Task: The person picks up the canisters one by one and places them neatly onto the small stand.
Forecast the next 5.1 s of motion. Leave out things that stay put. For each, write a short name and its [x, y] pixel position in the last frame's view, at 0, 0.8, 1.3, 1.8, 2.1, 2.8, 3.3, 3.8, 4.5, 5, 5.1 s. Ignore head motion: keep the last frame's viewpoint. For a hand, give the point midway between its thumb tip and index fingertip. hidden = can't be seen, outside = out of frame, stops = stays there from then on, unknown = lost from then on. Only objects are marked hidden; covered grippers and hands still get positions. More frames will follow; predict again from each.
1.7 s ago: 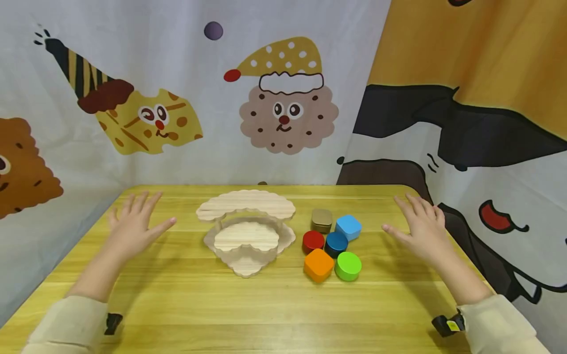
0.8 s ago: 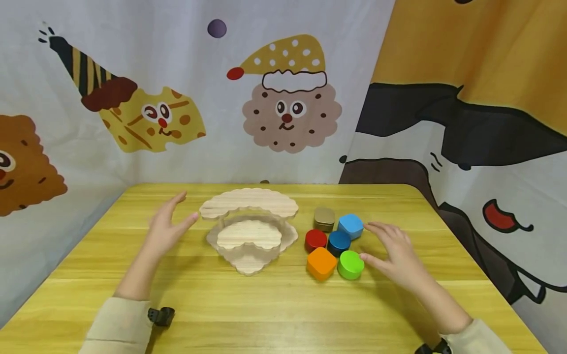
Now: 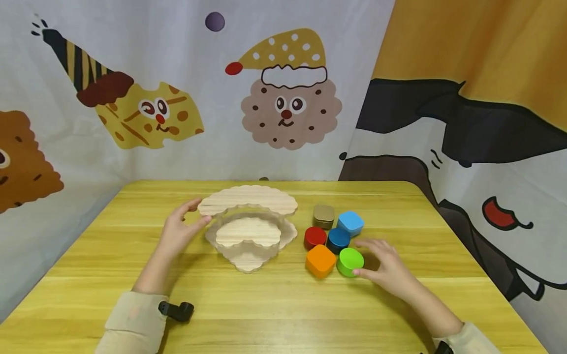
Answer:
green round canister: [350, 263] [351, 263] [352, 264] [352, 257] [348, 250] [323, 233] [301, 220] [273, 213] [240, 202] [219, 194] [217, 193]
right hand: [355, 259] [352, 262] [354, 262] [354, 256] [350, 250] [325, 232] [302, 219] [274, 211] [240, 200] [218, 192] [216, 191]

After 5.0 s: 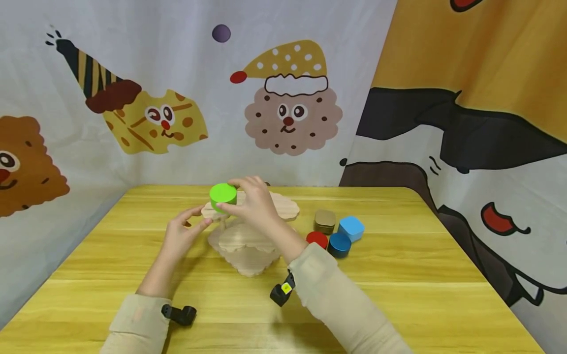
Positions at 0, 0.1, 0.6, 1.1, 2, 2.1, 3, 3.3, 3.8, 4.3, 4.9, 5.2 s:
right hand: [222, 195] [220, 194] [211, 195] [213, 199] [224, 197] [228, 200] [277, 225] [292, 232] [309, 245] [318, 256] [324, 266] [323, 265]

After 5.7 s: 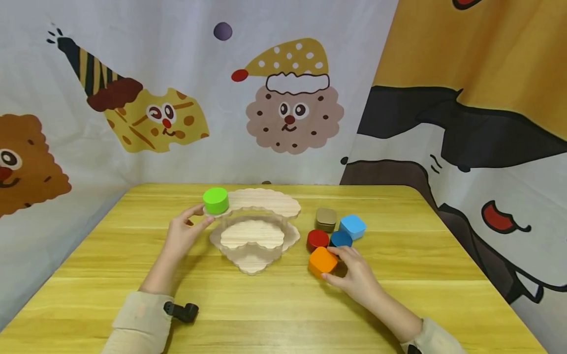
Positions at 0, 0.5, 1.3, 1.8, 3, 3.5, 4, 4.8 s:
orange square canister: [322, 263] [324, 262] [315, 247] [307, 236] [271, 201] [261, 196] [254, 192] [245, 190]
right hand: [326, 264] [326, 263] [317, 248] [308, 235] [273, 199] [263, 194] [256, 190] [245, 188]

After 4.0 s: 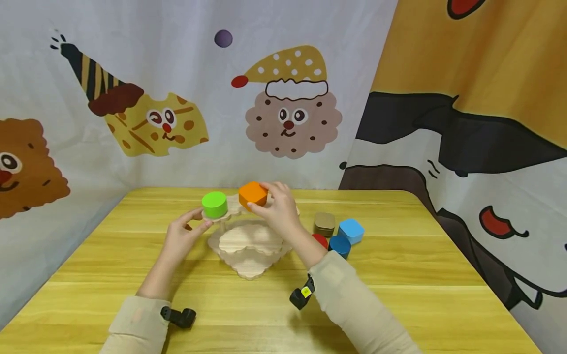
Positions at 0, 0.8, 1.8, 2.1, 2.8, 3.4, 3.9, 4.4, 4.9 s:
right hand: [255, 193] [244, 191] [242, 192] [245, 190] [267, 199] [296, 216] [309, 228] [316, 237] [316, 243]

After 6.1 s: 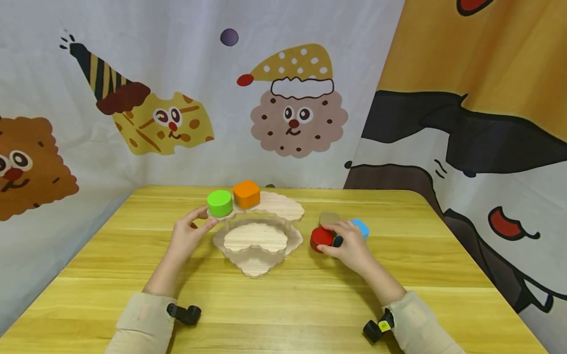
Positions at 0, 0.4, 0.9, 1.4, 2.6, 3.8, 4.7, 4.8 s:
red round canister: [322, 240] [323, 232] [323, 224] [308, 212] [279, 192] [273, 196] stops
right hand: [322, 238] [323, 230] [324, 223] [310, 211] [279, 188] [271, 192] [291, 195] [296, 197]

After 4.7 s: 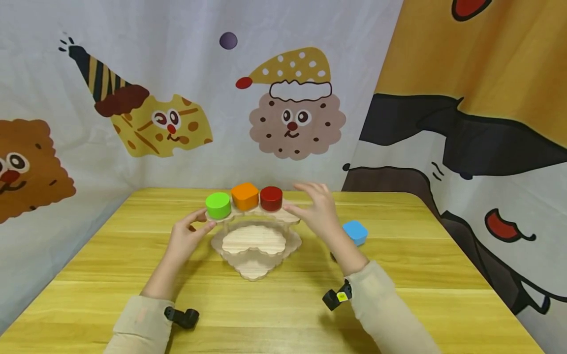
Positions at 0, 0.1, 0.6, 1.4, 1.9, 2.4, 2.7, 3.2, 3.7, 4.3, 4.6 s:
dark blue round canister: [334, 256] [334, 256] [334, 256] [334, 256] [334, 256] [343, 249] [342, 249] [342, 247] [339, 239] [327, 221] [320, 212]
right hand: [290, 197] [295, 199] [315, 216] [337, 238] [341, 246] [340, 249] [340, 249] [340, 246] [336, 237] [322, 219] [315, 210]

